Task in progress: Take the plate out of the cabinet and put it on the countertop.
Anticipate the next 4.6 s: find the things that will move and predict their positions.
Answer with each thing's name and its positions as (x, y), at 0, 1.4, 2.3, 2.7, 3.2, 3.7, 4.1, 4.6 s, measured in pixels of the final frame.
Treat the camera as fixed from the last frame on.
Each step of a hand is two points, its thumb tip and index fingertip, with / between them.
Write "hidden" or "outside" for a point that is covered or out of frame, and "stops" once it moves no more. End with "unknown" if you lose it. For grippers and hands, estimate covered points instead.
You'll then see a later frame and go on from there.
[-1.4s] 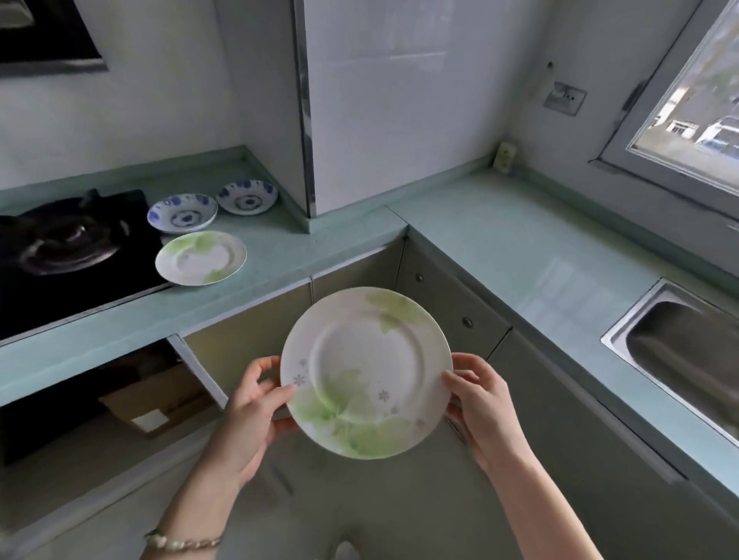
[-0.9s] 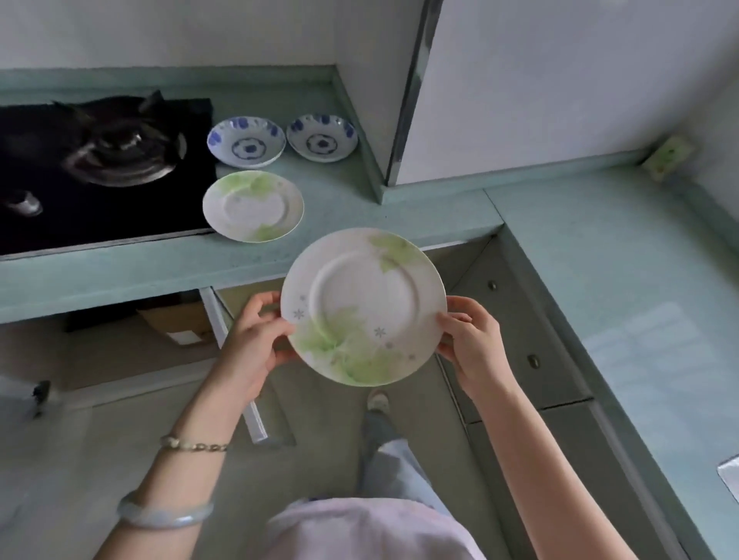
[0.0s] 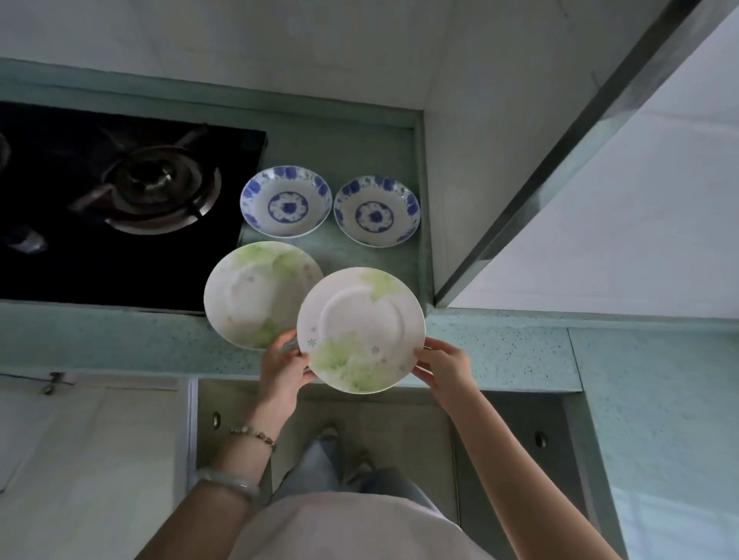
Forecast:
white plate with green floral pattern: (361, 330) (357, 308) (366, 302) (366, 302) (365, 301) (365, 299) (356, 297) (356, 297)
white plate with green floral pattern: (261, 293) (255, 294) (246, 288) stops
left hand: (313, 357)/(305, 331) (212, 322)/(215, 318) (197, 314)/(197, 310) (201, 316)/(200, 310) (212, 322)/(210, 314) (217, 325)/(215, 315) (216, 321)/(217, 310) (227, 330)/(206, 316)
right hand: (415, 358)/(412, 342) (398, 347)/(395, 333) (399, 343)/(399, 330) (402, 340)/(406, 332) (406, 341)/(406, 329) (406, 337)/(408, 328) (416, 333)/(423, 327) (420, 346)/(429, 327)

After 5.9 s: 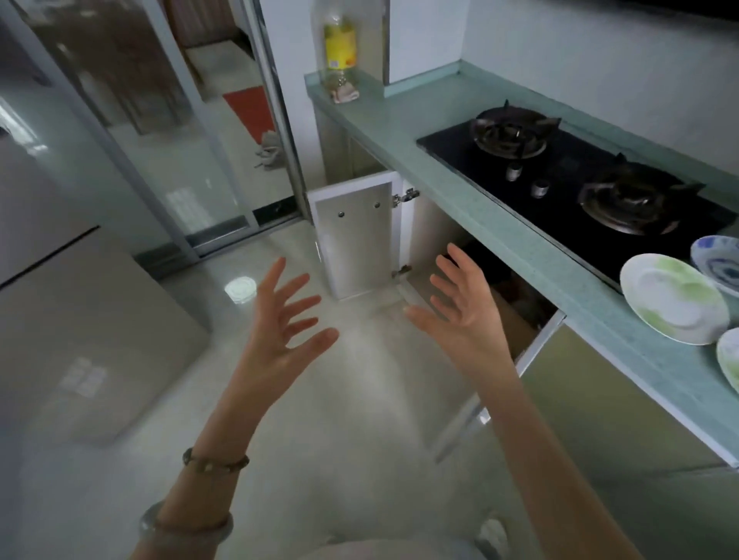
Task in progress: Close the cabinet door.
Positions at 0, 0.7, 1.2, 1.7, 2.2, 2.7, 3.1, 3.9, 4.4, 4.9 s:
olive cabinet door with silver frame: (359, 236) (359, 236) (359, 236) (359, 236) (359, 236) (359, 236) (359, 236) (352, 237) (354, 252) (386, 263)
left hand: (336, 335)/(286, 259) (280, 237)/(269, 191) (326, 218)/(329, 178) (361, 231)/(372, 203) (374, 294)/(383, 272) (378, 315)/(382, 291) (352, 280)/(347, 254) (326, 230)/(314, 202) (341, 257)/(333, 227) (399, 277)/(403, 246)
right hand: (402, 310)/(446, 243) (347, 237)/(389, 204) (374, 224)/(415, 208) (393, 234)/(430, 228) (393, 299)/(421, 296) (391, 316)/(415, 311) (361, 279)/(379, 265) (315, 207)/(316, 185) (330, 223)/(334, 211) (399, 247)/(408, 226)

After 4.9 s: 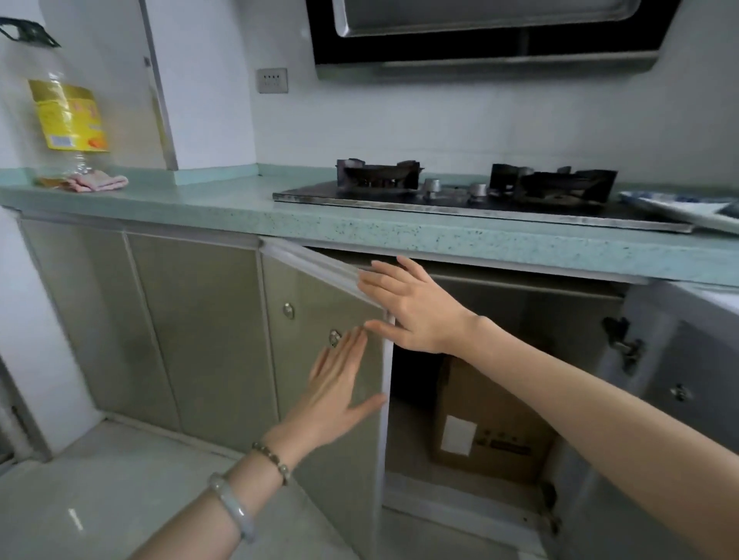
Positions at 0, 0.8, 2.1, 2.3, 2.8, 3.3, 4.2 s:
olive cabinet door with silver frame: (323, 393) (335, 361) (537, 475) stops
olive cabinet door with silver frame: (658, 427) (658, 427) (658, 427) outside outside (523, 443) (505, 390)
left hand: (389, 392)/(361, 325) (404, 337)/(398, 297) outside outside outside (468, 429)/(447, 357) (427, 341)/(430, 294)
right hand: (364, 321)/(357, 277) (416, 291)/(409, 251) outside outside outside (484, 393)/(479, 319) (460, 332)/(455, 279)

